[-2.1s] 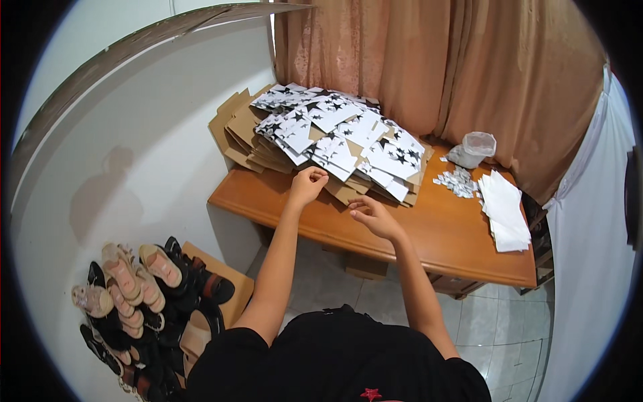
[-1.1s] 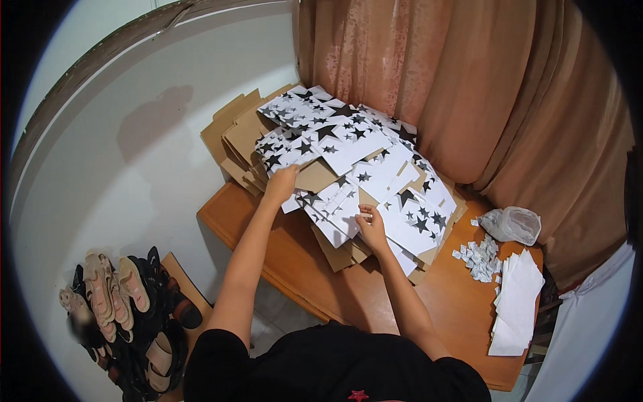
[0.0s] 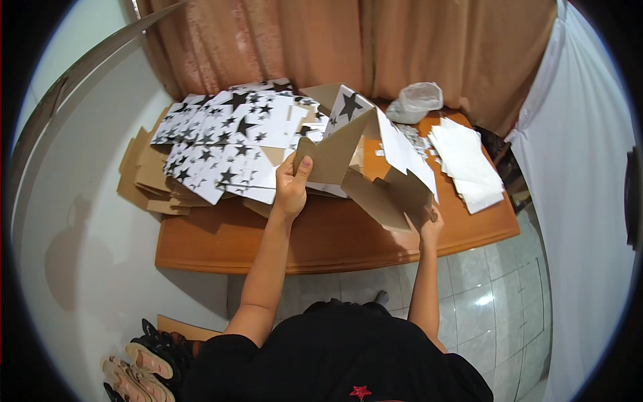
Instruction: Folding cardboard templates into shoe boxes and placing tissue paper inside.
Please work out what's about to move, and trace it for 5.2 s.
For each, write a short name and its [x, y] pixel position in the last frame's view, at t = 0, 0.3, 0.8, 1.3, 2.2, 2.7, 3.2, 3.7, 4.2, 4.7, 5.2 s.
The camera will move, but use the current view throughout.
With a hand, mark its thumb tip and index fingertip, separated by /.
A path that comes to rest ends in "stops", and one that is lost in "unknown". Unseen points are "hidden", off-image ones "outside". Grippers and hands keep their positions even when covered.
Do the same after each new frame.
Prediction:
star-patterned cardboard shoe box: [370, 166] [409, 177] [419, 208] [416, 208] [416, 206] [419, 205] [417, 205] [408, 207] [413, 200] stops
left hand: [306, 158]/[316, 149] [336, 171]/[342, 163] [340, 211]/[341, 208] [345, 218]/[343, 207] [397, 244]/[362, 199] [423, 244]/[411, 204] [420, 243]/[401, 214] unknown
right hand: [422, 207]/[424, 203] [468, 200]/[467, 199] [469, 203]/[472, 197] [462, 207]/[464, 202] [451, 207]/[449, 193] [451, 208]/[458, 195] [468, 202]/[463, 200] [431, 212]/[440, 185] [424, 209]/[440, 184] [419, 210]/[429, 183] [418, 208]/[430, 183]

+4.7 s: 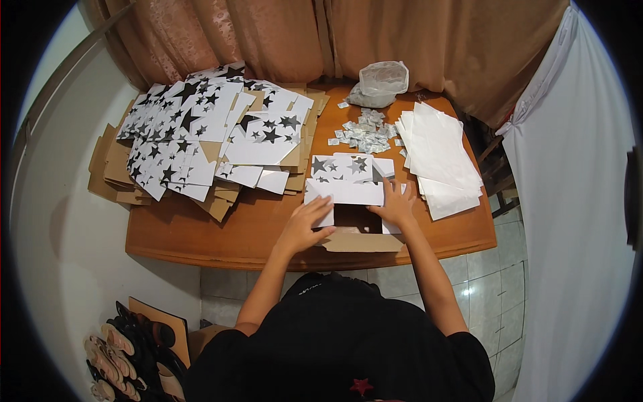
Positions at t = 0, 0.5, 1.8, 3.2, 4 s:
star-patterned cardboard shoe box: [352, 204] [355, 205] [355, 203] [345, 188] [348, 195]
left hand: [333, 227]/[329, 201] [342, 242]/[333, 219] [332, 206]/[311, 185] [384, 239]/[400, 226] [308, 229]/[306, 216]
right hand: [370, 210]/[386, 179] [368, 208]/[387, 179] [376, 209]/[390, 182] [397, 187]/[390, 192] [375, 210]/[382, 198]

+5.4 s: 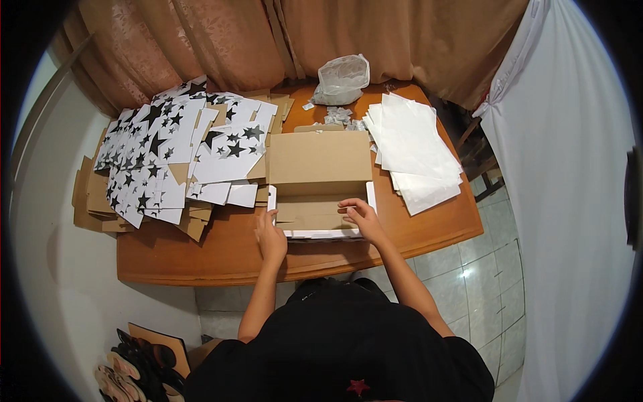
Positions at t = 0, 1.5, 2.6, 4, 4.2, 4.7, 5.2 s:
white tissue paper sheet: [415, 151] [374, 154] [326, 184] [320, 177] [318, 178] [320, 180] [325, 181]
left hand: [278, 228]/[276, 211] [308, 161]/[328, 161] [337, 213]/[331, 200] [338, 192]/[338, 183] [333, 183]/[332, 159] [331, 178]/[324, 152] [343, 181]/[339, 154]
right hand: [348, 208]/[345, 204] [364, 190]/[360, 187] [332, 174]/[325, 161] [345, 160]/[351, 138] [351, 174]/[364, 171] [357, 184]/[362, 185] [364, 165]/[366, 165]

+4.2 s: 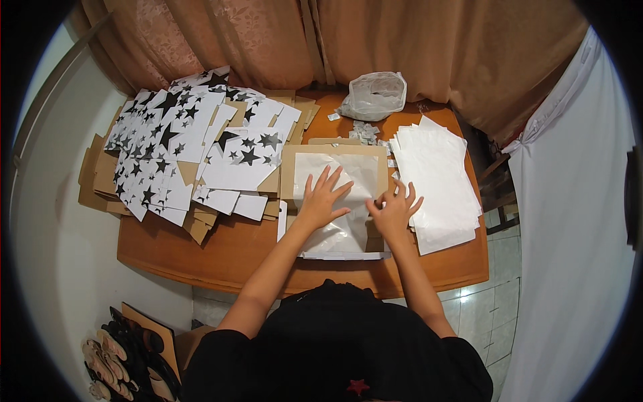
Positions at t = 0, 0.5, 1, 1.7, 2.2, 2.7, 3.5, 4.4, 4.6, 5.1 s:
white tissue paper sheet: [334, 204] [335, 205] [340, 207] [335, 206] [335, 205] [335, 205] [335, 222] [327, 233] stops
small silica gel packet: hidden hidden hidden [391, 150] [410, 148] [370, 191] hidden hidden hidden hidden
left hand: [349, 210]/[352, 185] [347, 203]/[344, 174] [359, 208]/[360, 178] [369, 209]/[372, 180] [346, 191]/[341, 166] [304, 182]/[289, 163] [288, 214]/[296, 210] [290, 221]/[304, 210] [295, 214]/[302, 209] [291, 211]/[298, 205]
right hand: [369, 204]/[383, 203] [373, 214]/[378, 215] [384, 194]/[386, 194] [383, 161]/[387, 155] [405, 150]/[407, 144] [363, 192]/[370, 177] [380, 212]/[377, 212] [348, 229]/[346, 212] [347, 234]/[344, 216] [355, 223]/[355, 205]

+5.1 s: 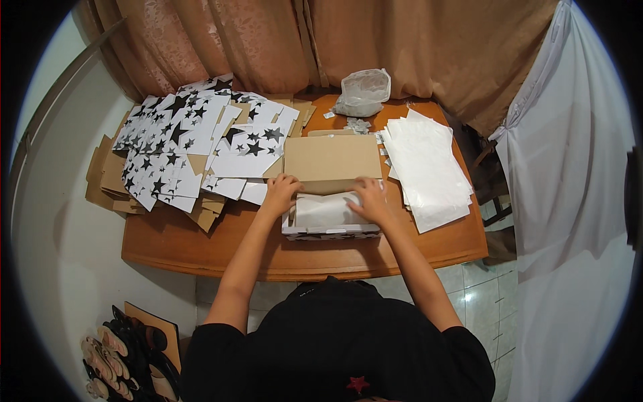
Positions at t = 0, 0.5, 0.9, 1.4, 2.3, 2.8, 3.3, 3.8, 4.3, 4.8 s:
star-patterned cardboard shoe box: [333, 193] [333, 191] [342, 208] [341, 203] [342, 199] stops
left hand: [293, 196]/[300, 190] [289, 195]/[283, 191] [276, 198]/[282, 197] [322, 239]/[315, 223] [330, 241]/[332, 229] [321, 217]/[319, 207] [324, 220]/[322, 211] [336, 220]/[335, 215] stops
right hand: [353, 204]/[352, 187] [392, 156]/[382, 157] [413, 177]/[393, 186] [380, 220]/[392, 202] [366, 224]/[370, 208] [366, 223]/[369, 211] [366, 223]/[368, 213] [344, 223]/[346, 218] [344, 221]/[346, 219] [368, 194]/[377, 181]

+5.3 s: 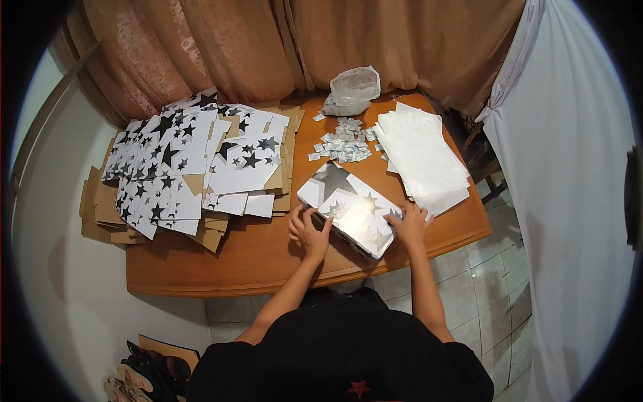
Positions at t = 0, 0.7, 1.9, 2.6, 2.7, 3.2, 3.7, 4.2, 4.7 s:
star-patterned cardboard shoe box: [351, 209] [338, 228] hidden hidden hidden hidden hidden hidden hidden
left hand: [331, 220]/[315, 212] [329, 270]/[322, 258] unknown
right hand: [386, 219]/[401, 207] [360, 271]/[371, 242] unknown

